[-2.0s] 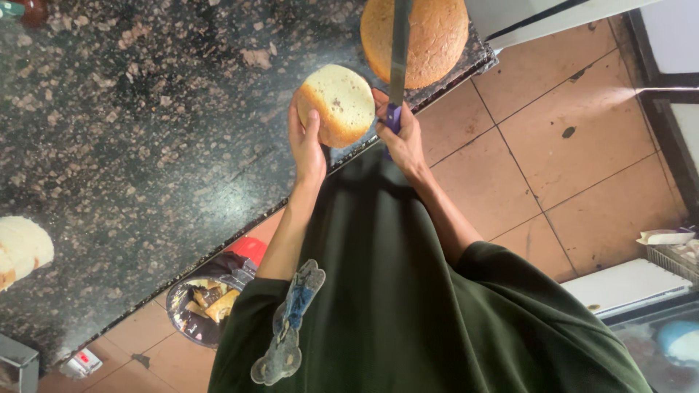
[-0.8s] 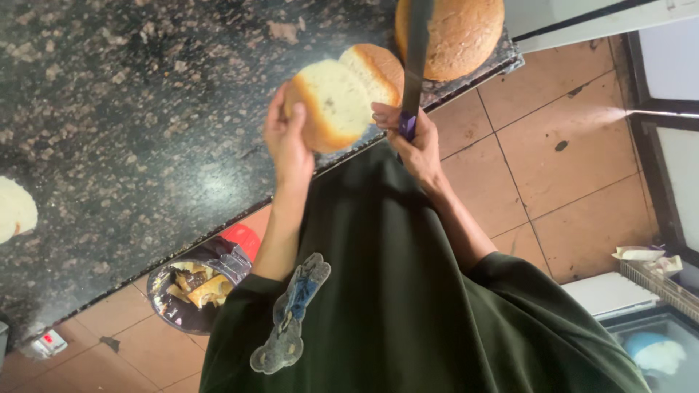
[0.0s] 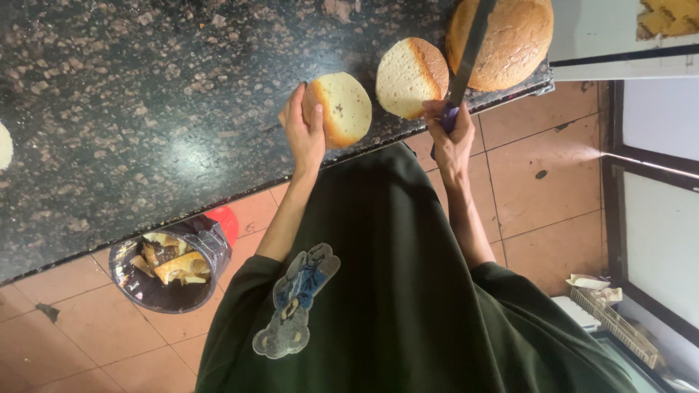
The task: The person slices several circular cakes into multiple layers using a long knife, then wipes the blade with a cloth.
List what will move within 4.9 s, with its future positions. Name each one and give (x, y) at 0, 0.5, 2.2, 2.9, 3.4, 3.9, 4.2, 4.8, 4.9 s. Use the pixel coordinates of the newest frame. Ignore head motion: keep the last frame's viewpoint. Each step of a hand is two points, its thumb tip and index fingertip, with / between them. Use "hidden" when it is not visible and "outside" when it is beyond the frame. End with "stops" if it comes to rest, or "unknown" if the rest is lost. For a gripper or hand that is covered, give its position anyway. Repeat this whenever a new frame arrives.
long knife with purple handle: (469, 57) (483, 51) (156, 74) (207, 87) (318, 79) (340, 92) (300, 89) (313, 92) (309, 92)
small round sponge cake: hidden hidden hidden outside (231, 142) (256, 146) stops
right hand: (431, 117)/(431, 105) (444, 113)/(446, 103) (209, 172)/(212, 166) (236, 169)/(238, 164) (307, 141)/(311, 132) (327, 146)/(329, 136) (304, 155)/(305, 141) (309, 150)/(308, 141) (308, 151)/(307, 142)

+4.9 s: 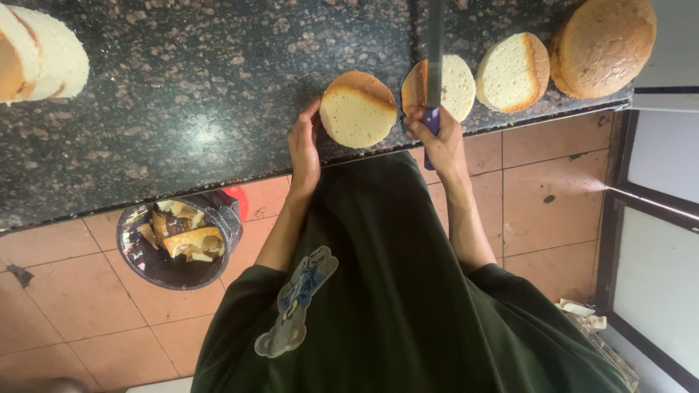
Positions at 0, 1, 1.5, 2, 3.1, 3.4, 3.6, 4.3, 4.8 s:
long knife with purple handle: (434, 63) (421, 9) (246, 30) (338, 46) (280, 64) (232, 39) (175, 52) (229, 56) (239, 51)
small round sponge cake: hidden outside (9, 78) (54, 66) (264, 126) (258, 126) stops
small round sponge cake: hidden hidden hidden hidden (2, 77) (2, 77) (35, 58) (49, 66) (54, 74)
left hand: (301, 116)/(319, 101) (232, 107)/(230, 92) outside (46, 67)/outside (251, 125)/(237, 104) (74, 99)/(46, 98) (9, 54)/outside (31, 72)/outside (27, 83)/outside
right hand: (416, 122)/(414, 113) (386, 107)/(389, 106) (269, 122)/(272, 117) (327, 121)/(330, 117) (300, 136)/(306, 127) (257, 132)/(257, 108) (218, 140)/(215, 117) (251, 139)/(254, 126) (262, 134)/(264, 123)

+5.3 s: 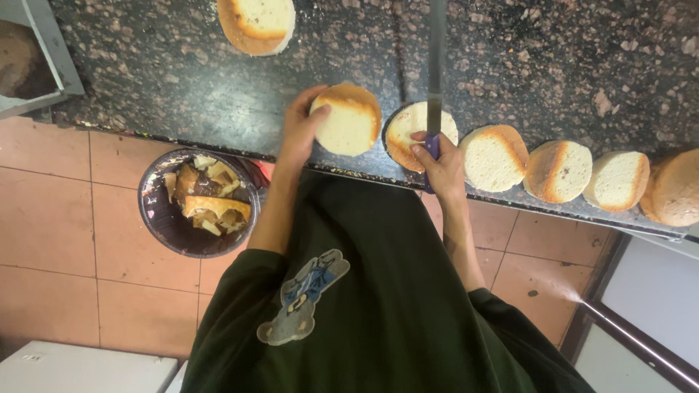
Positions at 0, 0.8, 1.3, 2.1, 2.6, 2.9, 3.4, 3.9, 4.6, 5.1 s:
long knife with purple handle: (436, 79) (391, 79) (390, 68) (398, 62) (393, 58) (378, 60) (326, 30) (239, 22) outside outside
small round sponge cake: (257, 22) (257, 22) (257, 22) (261, 82) (264, 99) (263, 108) (266, 113) (271, 110) stops
metal baking tray with chocolate cake: (31, 57) (31, 57) (31, 57) (31, 57) (31, 57) (31, 57) (31, 57) (31, 57) (31, 57) outside
left hand: (327, 107)/(325, 86) (327, 117)/(319, 98) (308, 91)/(294, 69) (255, 103)/(230, 90) (279, 91)/(237, 66) (272, 99)/(227, 88) (252, 82)/(242, 74) (251, 81)/(245, 74) (89, 75)/(53, 55) outside
right hand: (414, 146)/(418, 138) (385, 148)/(387, 137) (382, 144)/(386, 137) (382, 136)/(382, 128) (386, 131)/(385, 122) (378, 133)/(376, 125) (327, 115)/(325, 108) (273, 99)/(271, 92) (180, 86)/(179, 78) (32, 73)/(34, 62)

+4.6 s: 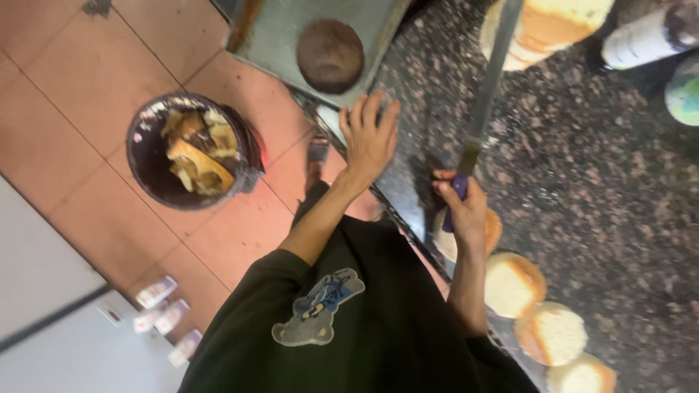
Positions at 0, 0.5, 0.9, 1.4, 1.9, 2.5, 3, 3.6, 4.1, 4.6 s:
long knife with purple handle: (485, 100) outside outside outside outside outside outside (441, 49) (547, 162) (556, 210)
metal baking tray with chocolate cake: (322, 38) outside outside outside outside outside outside outside stops
left hand: (395, 132)/(395, 108) (299, 64)/(296, 58) outside outside outside outside outside (377, 19)/(378, 1) unknown
right hand: (442, 184)/(443, 176) (341, 82)/(346, 74) (328, 71)/(331, 61) (338, 78)/(340, 70) (335, 71)/(338, 63) (332, 60)/(335, 53) (334, 72)/(338, 66) (382, 103)/(388, 99) (470, 182)/(477, 181) (494, 217)/(502, 214)

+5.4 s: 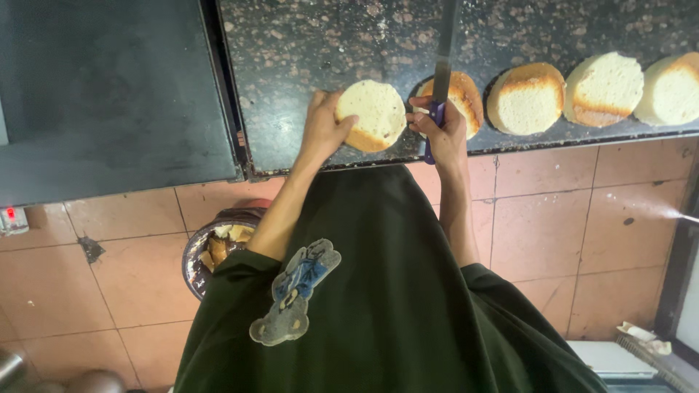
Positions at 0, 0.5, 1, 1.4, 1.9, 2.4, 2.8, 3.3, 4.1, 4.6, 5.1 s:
long knife with purple handle: (444, 57) (434, 37) (419, 34) (386, 51) (392, 34) (428, 0) outside (228, 62) (162, 82) (132, 84) (188, 75)
small round sponge cake: hidden hidden outside (293, 122) stops
small round sponge cake: hidden hidden hidden hidden hidden outside (269, 2) (179, 139) (165, 139) (95, 146) (85, 152)
small round sponge cake: hidden hidden hidden hidden hidden hidden hidden (198, 164) (186, 169) (146, 153) (152, 148)
left hand: (355, 119)/(343, 90) outside (293, 0)/outside (284, 131)/(258, 111) unknown
right hand: (419, 115)/(420, 102) (411, 108)/(411, 96) (401, 116)/(401, 103) (379, 120)/(377, 108) (384, 112)/(383, 99) (416, 93)/(413, 82) (387, 75)/(382, 61) (254, 133)/(247, 119) (205, 152)/(198, 141) (171, 144)/(166, 133) (217, 138)/(214, 128)

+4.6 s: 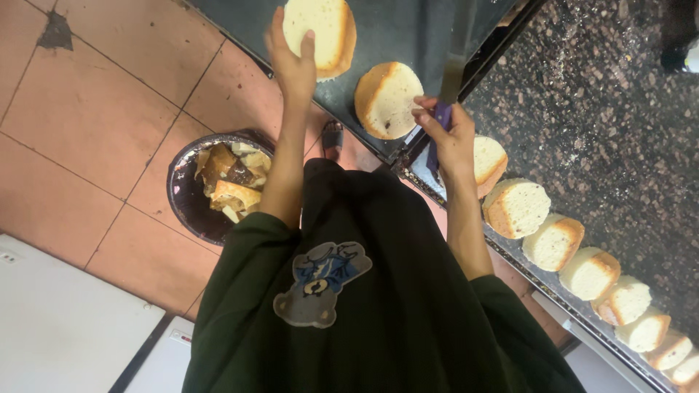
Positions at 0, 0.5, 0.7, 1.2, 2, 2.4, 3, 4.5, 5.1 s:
long knife with purple handle: (455, 57) (460, 74) (457, 75) (546, 94) (447, 74) (463, 71) (479, 68) (470, 56) outside
small round sponge cake: (319, 36) (314, 36) (314, 36) (314, 36) (314, 36) (314, 36) (327, 50) stops
small round sponge cake: (389, 100) (392, 99) (407, 98) (472, 99) (390, 109) stops
left hand: (309, 39)/(280, 12) (381, 102)/(369, 65) (395, 101)/(388, 70) (447, 128)/(445, 111) (359, 97)/(356, 93) (352, 70)/(344, 48) (360, 52)/(335, 1) (394, 112)/(389, 78) outside
right hand: (422, 117)/(424, 105) (423, 130)/(427, 121) (420, 130)/(425, 121) (468, 136)/(475, 129) (416, 136)/(422, 129) (426, 135)/(429, 126) (436, 131)/(437, 121) (443, 135)/(442, 122) (291, 27)/(294, 17)

